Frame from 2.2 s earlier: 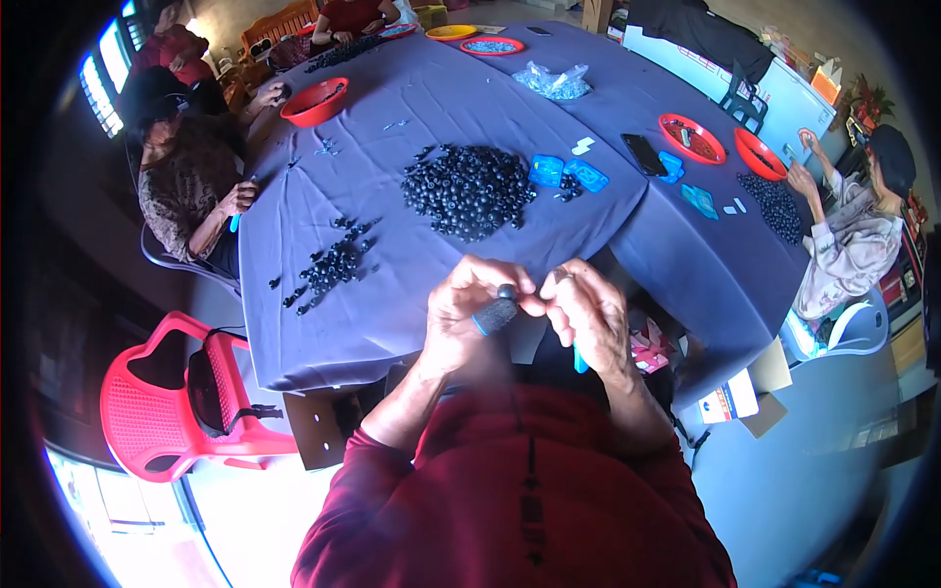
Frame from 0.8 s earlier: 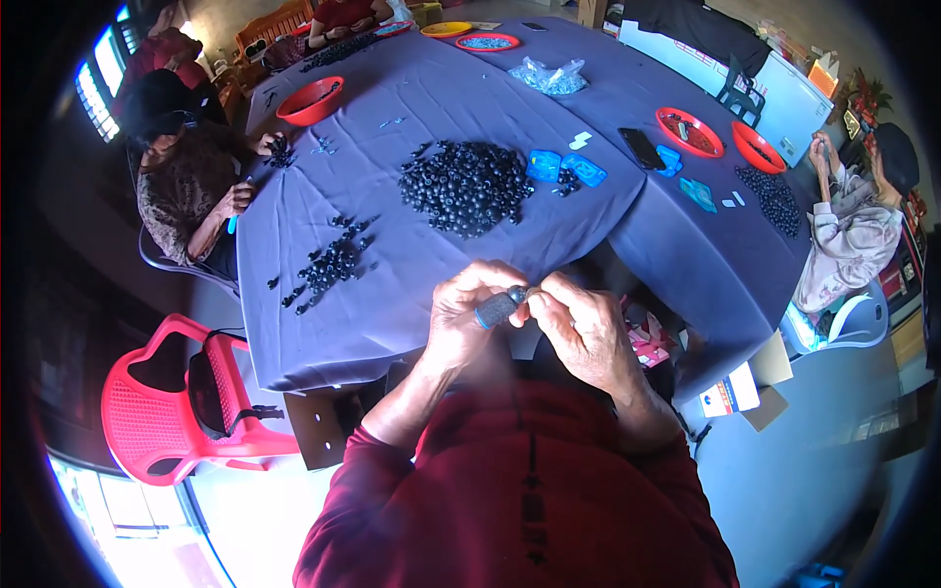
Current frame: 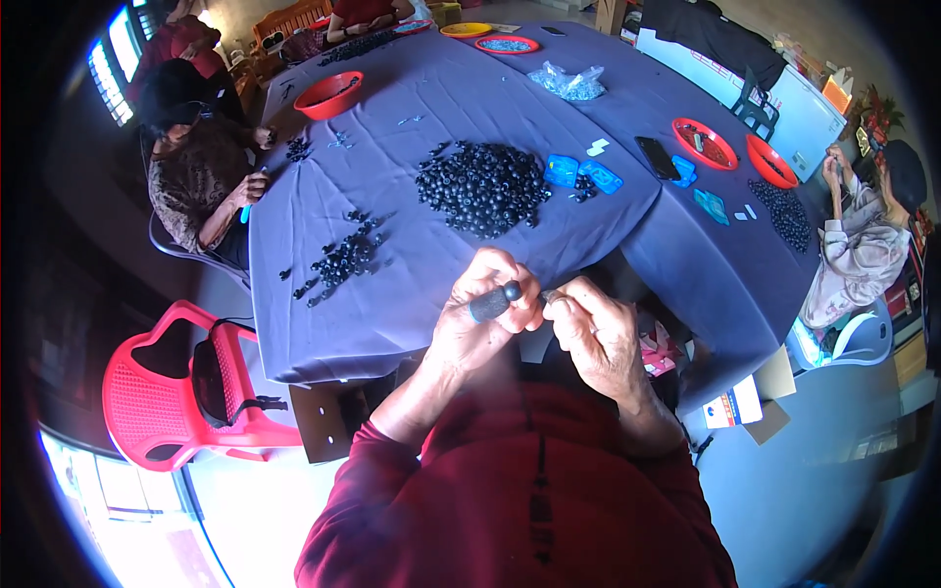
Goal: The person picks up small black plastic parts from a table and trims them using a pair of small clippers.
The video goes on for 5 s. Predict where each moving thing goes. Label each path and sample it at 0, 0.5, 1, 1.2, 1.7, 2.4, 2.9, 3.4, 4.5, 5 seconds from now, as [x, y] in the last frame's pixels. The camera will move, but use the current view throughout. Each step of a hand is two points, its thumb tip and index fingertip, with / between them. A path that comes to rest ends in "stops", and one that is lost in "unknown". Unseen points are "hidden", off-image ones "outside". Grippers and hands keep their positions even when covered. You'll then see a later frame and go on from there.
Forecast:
blue-handled metal trimming tool: [548, 297] [539, 284] [537, 283] [537, 282] [535, 284] [540, 279] [553, 288] [532, 299] stops
left hand: [495, 287]/[513, 273] [493, 292]/[520, 277] [498, 286]/[519, 271] [500, 285]/[520, 271] [507, 296]/[516, 275] [506, 297]/[521, 278] [514, 295]/[526, 286] [496, 293]/[519, 305] [504, 292]/[511, 310] [514, 293]/[520, 306]
right hand: [557, 301]/[554, 308] [544, 291]/[541, 295] [539, 291]/[536, 300] [540, 290]/[538, 299] [535, 296]/[540, 305] [536, 285]/[540, 297] [534, 292]/[543, 303] [540, 305]/[538, 311] [547, 306]/[550, 319] [543, 306]/[545, 320]

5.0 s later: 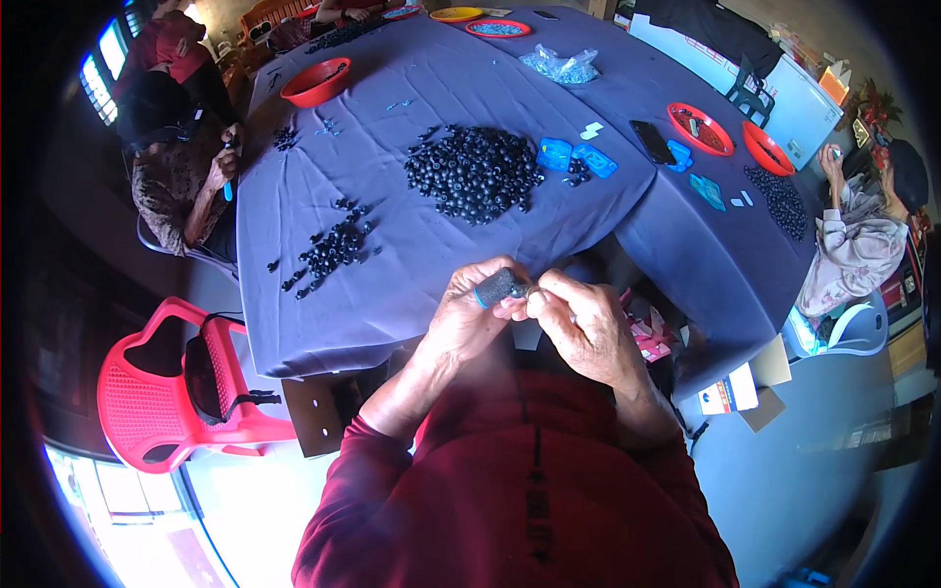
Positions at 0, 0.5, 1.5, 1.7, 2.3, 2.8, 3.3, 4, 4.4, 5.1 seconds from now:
blue-handled metal trimming tool: [532, 290] [531, 290] [537, 279] [540, 275] [553, 283] [554, 283] [569, 305] [555, 306] [562, 303] [563, 295]
small round black plastic part: [516, 291] [517, 292] [518, 282] [519, 285] [516, 293] [513, 285] [461, 230] hidden hidden hidden
small round black plastic part: hidden hidden hidden hidden hidden hidden hidden hidden [416, 168] [463, 201]
left hand: [508, 283]/[514, 296] [507, 285]/[512, 295] [501, 284]/[519, 272] [513, 290]/[526, 280] [512, 290]/[524, 288] [495, 282]/[521, 286] [443, 235]/[452, 229] [405, 177]/[412, 169] [412, 172]/[415, 166] [449, 201]/[463, 195]
right hand: [539, 296]/[540, 310] [535, 299]/[536, 310] [543, 286]/[537, 302] [539, 285]/[542, 296] [531, 300]/[545, 296] [531, 291]/[541, 290] [541, 279]/[547, 292] [534, 285]/[547, 302] [541, 284]/[549, 301] [553, 270]/[547, 291]

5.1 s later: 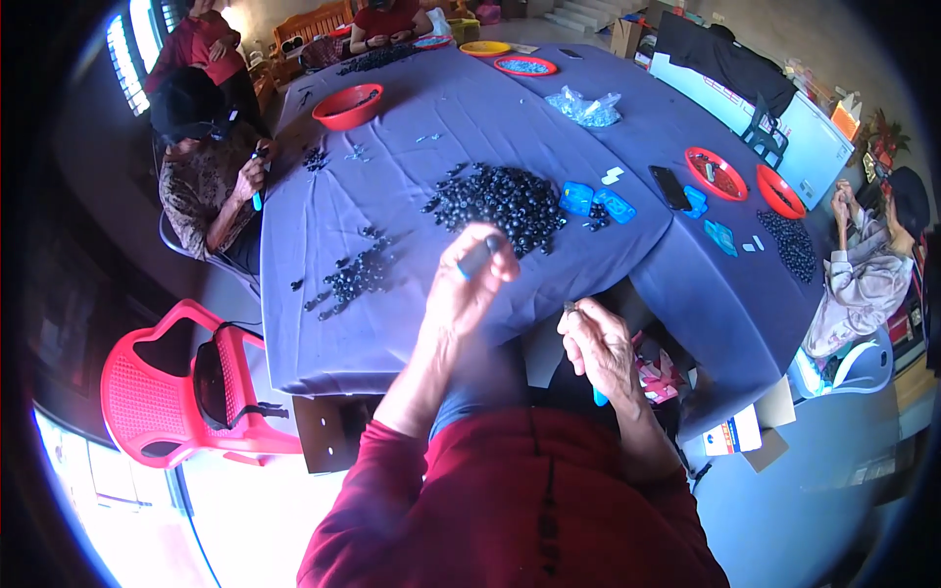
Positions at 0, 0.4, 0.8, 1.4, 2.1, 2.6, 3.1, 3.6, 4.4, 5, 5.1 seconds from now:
blue-handled metal trimming tool: [581, 337] [572, 317] [560, 303] [557, 302] [557, 305] [585, 304] [556, 308] [546, 298] [546, 303] stops
small round black plastic part: [494, 243] [530, 299] [530, 299] [537, 302] [537, 304] [528, 306] [516, 296] [514, 295] [525, 300] stops
left hand: [480, 241]/[494, 237] [510, 299]/[533, 291] [500, 299]/[535, 292] [516, 302]/[542, 293] [535, 316]/[540, 296] [518, 318]/[533, 299] [482, 305]/[515, 283] [503, 296]/[523, 288] [521, 309]/[528, 288] stops
right hand: [573, 312]/[566, 332] [578, 320]/[574, 340] [568, 310]/[581, 326] [563, 311]/[568, 322] [561, 316]/[569, 324] [592, 311]/[579, 330] [564, 316]/[560, 330] [550, 307]/[553, 316] [549, 313]/[553, 320] stops

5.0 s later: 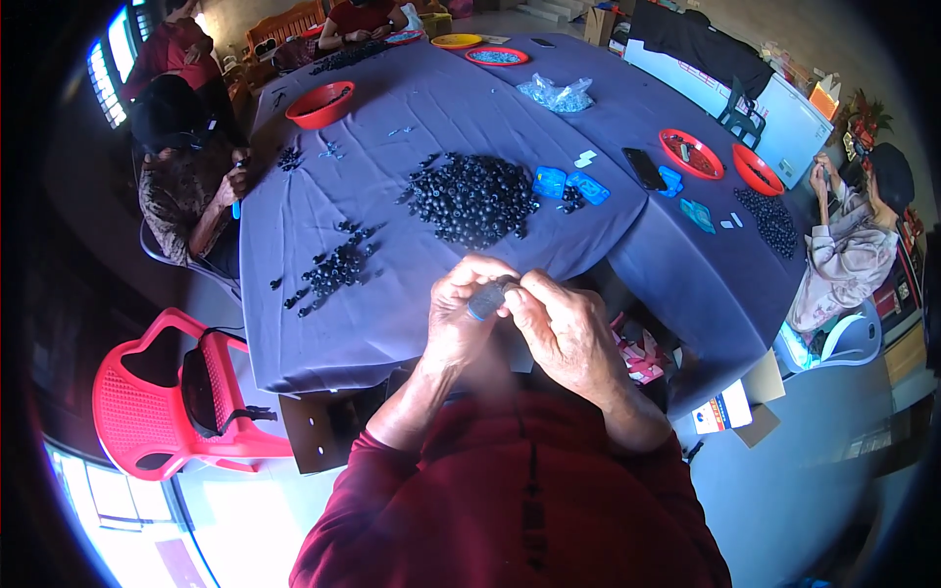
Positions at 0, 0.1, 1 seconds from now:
blue-handled metal trimming tool: [513, 287] [514, 285] [535, 279]
left hand: [499, 287]/[503, 270] [498, 289]/[502, 271] [504, 296]/[519, 289]

